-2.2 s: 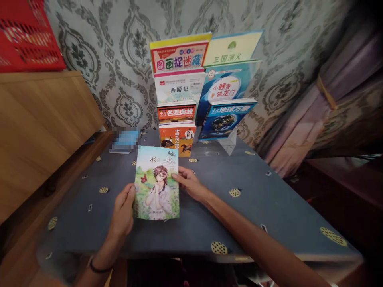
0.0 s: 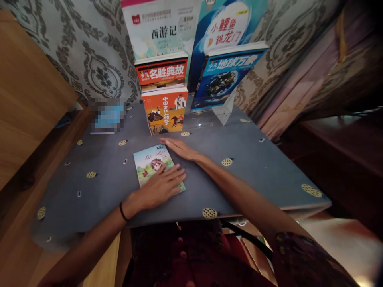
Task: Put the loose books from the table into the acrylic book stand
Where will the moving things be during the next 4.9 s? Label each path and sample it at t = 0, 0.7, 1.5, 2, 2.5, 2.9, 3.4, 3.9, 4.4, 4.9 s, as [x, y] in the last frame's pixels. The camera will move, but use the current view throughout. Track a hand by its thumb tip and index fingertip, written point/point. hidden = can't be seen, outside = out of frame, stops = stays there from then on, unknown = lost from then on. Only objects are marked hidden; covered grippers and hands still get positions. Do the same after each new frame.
green book with girl and butterfly cover: [158, 171] [158, 171] [158, 171] [158, 171] [157, 164] [153, 152] [157, 152] [157, 151] [165, 151] [190, 144]
left hand: [179, 187]/[188, 177] [134, 157]/[142, 154] [135, 165]/[137, 155] [136, 160]/[134, 155] [139, 154]/[144, 150] [133, 149]/[140, 139] [141, 153]/[144, 145] [145, 157]/[145, 149] [149, 151]/[150, 148] [174, 142]/[172, 141]
right hand: [165, 141]/[157, 139] [139, 187]/[131, 186] [163, 175]/[158, 164] [163, 175]/[159, 163] [170, 157]/[167, 145] [176, 149]/[171, 146] [177, 152]/[173, 153] [177, 152]/[173, 153] [183, 150]/[184, 153] [209, 144]/[207, 148]

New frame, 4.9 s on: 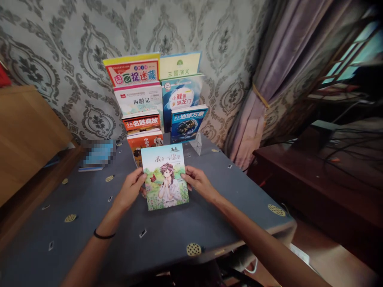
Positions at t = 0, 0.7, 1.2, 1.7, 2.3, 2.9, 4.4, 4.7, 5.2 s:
green book with girl and butterfly cover: [165, 176] [190, 170] [192, 164] [194, 169] [198, 163] [204, 132] [193, 122] [189, 125] [190, 125]
left hand: [151, 175]/[152, 174] [178, 163]/[176, 164] [176, 167]/[178, 162] [176, 174]/[177, 173] [176, 167]/[179, 164] [176, 137]/[180, 133] [171, 133]/[171, 123] [173, 139]/[173, 130] [175, 132]/[170, 122]
right hand: [179, 175]/[181, 179] [203, 166]/[201, 169] [208, 166]/[202, 165] [211, 169]/[208, 173] [211, 162]/[203, 159] [210, 130]/[203, 125] [203, 126]/[199, 125] [202, 128]/[196, 122] [201, 128]/[198, 118]

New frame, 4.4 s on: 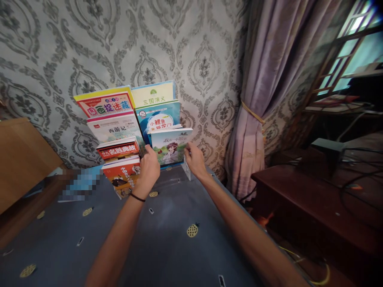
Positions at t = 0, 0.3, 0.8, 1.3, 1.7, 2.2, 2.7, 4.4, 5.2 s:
blue book with girl in yellow hat cover: [83, 182] [83, 182] [83, 182] [83, 182] [83, 182] [83, 182] [83, 182] [63, 225] [86, 277]
left hand: [149, 160]/[151, 148] [154, 165]/[154, 155] [155, 157]/[151, 147] [156, 158]/[154, 149] [156, 156]/[150, 143] [157, 157]/[151, 142] [161, 176]/[158, 160] [62, 241]/[73, 231] [65, 261]/[69, 255]
right hand: [185, 150]/[182, 149] [185, 152]/[180, 145] [184, 152]/[181, 141] [184, 152]/[180, 143] [182, 150]/[180, 138] [181, 149]/[178, 138] [184, 156]/[184, 144] [118, 242]/[116, 244] outside/[96, 271]

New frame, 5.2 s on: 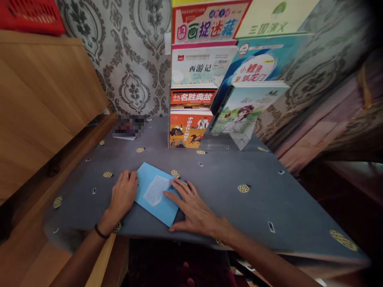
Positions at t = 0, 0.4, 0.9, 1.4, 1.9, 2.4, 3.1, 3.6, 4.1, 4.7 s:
blue book with girl in yellow hat cover: [156, 193] [163, 186] stops
left hand: [136, 179]/[136, 176] [139, 178]/[140, 175] [137, 176]/[141, 167] [130, 199]/[134, 192] [130, 199]/[135, 194] [130, 199]/[135, 195] [132, 199]/[135, 194] [145, 197]/[148, 190] [165, 206]/[166, 190] [163, 194]/[162, 190]
right hand: [170, 232]/[163, 192] [188, 212]/[178, 188] [147, 194]/[143, 182] [140, 198]/[131, 194] [139, 192]/[134, 180] [139, 188]/[138, 174] [162, 192]/[160, 175] [182, 195]/[177, 177] [190, 224]/[179, 204] [184, 211]/[176, 199]

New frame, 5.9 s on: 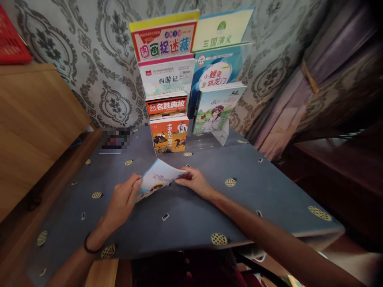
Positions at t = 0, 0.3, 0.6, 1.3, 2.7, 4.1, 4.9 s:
blue book with girl in yellow hat cover: [159, 179] [150, 178] [152, 180] [153, 184] stops
left hand: [140, 180]/[142, 188] [128, 165]/[132, 174] [132, 173]/[135, 181] [130, 174]/[135, 164] [130, 173]/[136, 165] [171, 192]/[174, 176] [176, 215]/[184, 199]
right hand: [174, 181]/[172, 176] [165, 173]/[159, 170] [158, 169]/[158, 164] [146, 178]/[141, 175] [145, 174]/[143, 164] [163, 165]/[158, 157] [163, 167]/[157, 159]

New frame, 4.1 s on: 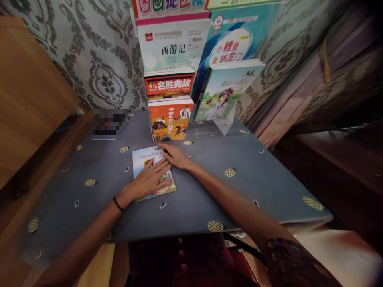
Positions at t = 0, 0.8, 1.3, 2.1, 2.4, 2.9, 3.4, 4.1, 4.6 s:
blue book with girl in yellow hat cover: [153, 171] [153, 171] [153, 171] [153, 171] [153, 171] [151, 175] [154, 168] [161, 166] [190, 160]
left hand: [170, 181]/[173, 165] [174, 203]/[183, 188] [160, 207]/[164, 182] [144, 173]/[138, 157] [135, 165]/[125, 155] [138, 167]/[136, 159] [134, 160]/[132, 152] [142, 169]/[138, 166] [171, 162]/[164, 165]
right hand: [162, 153]/[156, 145] [162, 155]/[156, 147] [161, 164]/[156, 156] [157, 186]/[154, 168] [157, 187]/[154, 169] [161, 172]/[159, 158] [167, 159]/[168, 142] [182, 165]/[178, 159] [212, 160]/[206, 152]

